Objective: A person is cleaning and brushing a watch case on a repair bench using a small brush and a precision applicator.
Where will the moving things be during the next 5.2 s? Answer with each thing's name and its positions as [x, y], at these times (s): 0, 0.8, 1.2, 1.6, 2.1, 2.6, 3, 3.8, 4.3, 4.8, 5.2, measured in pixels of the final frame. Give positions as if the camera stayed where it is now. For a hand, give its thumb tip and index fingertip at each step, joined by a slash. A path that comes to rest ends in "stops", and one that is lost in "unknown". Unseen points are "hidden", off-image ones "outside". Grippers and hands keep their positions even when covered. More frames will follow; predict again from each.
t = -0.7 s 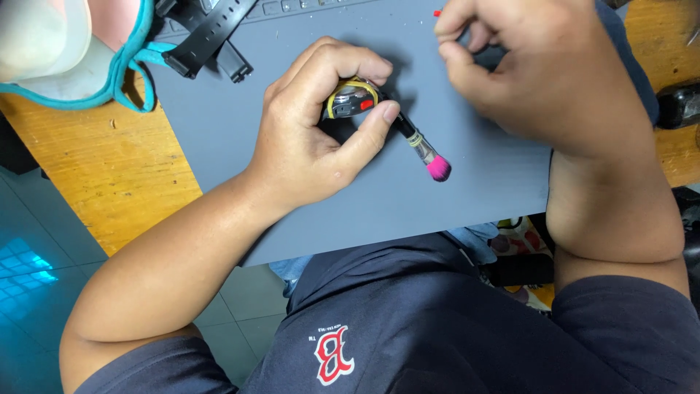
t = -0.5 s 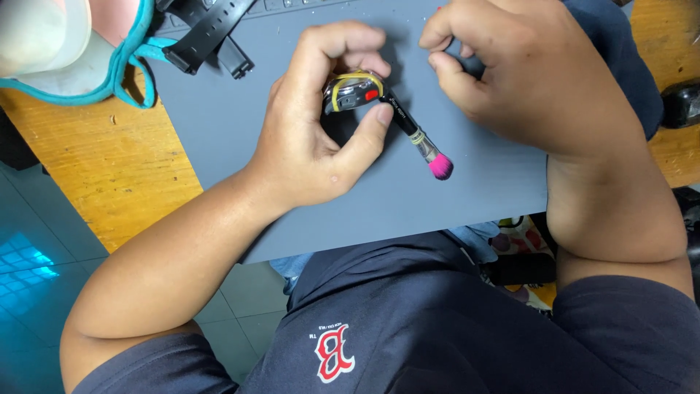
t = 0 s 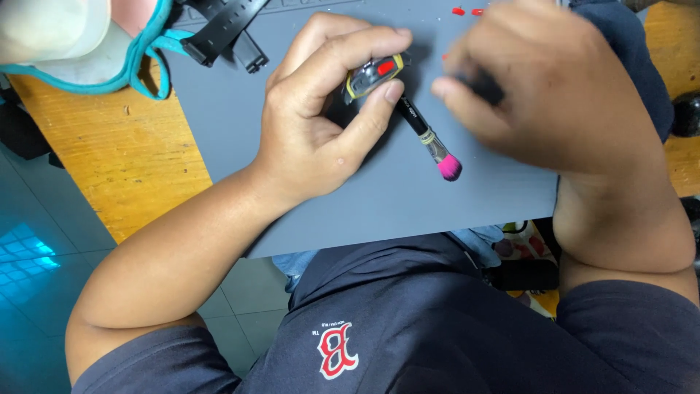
black watch case with yellow bands: [373, 77] [352, 31] [404, 78] [400, 75] [399, 80] [395, 90] [393, 87] [397, 84] [400, 89] stops
pink-bristled brush with black handle: [418, 123] [467, 23] [591, 13] [554, 62] [538, 88] [538, 85] [510, 108] [515, 87] [565, 72] [544, 79] [549, 82]
left hand: [397, 81]/[401, 38] [353, 39]/[322, 9] [404, 99]/[407, 42] [404, 90]/[413, 39] [400, 92]/[415, 43] [395, 91]/[420, 49] [391, 87]/[416, 50] [396, 88]/[417, 45] [401, 95]/[416, 48] [407, 103]/[420, 58] [405, 104]/[418, 58]
right hand: [440, 80]/[460, 72] [452, 53]/[472, 36] [486, 24]/[504, 71] [449, 61]/[483, 40] [443, 66]/[465, 66] [436, 63]/[458, 64] [430, 78]/[441, 81] [440, 59]/[451, 70] [450, 67]/[458, 64] [440, 73]/[450, 75] [443, 67]/[452, 58]

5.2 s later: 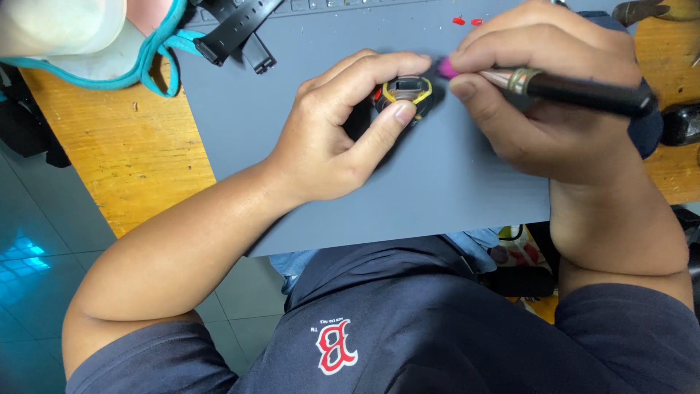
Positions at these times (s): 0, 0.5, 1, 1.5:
black watch case with yellow bands: [404, 95] [323, 346] [360, 337] [388, 330]
pink-bristled brush with black handle: [544, 85] [529, 72] [522, 78] [512, 84]
left hand: [410, 105]/[423, 63] [259, 320]/outside [308, 364]/outside [384, 332]/[451, 349]
right hand: [446, 72]/[454, 64] [461, 51]/[458, 44] [456, 55]/[457, 57] [451, 66]/[451, 55]

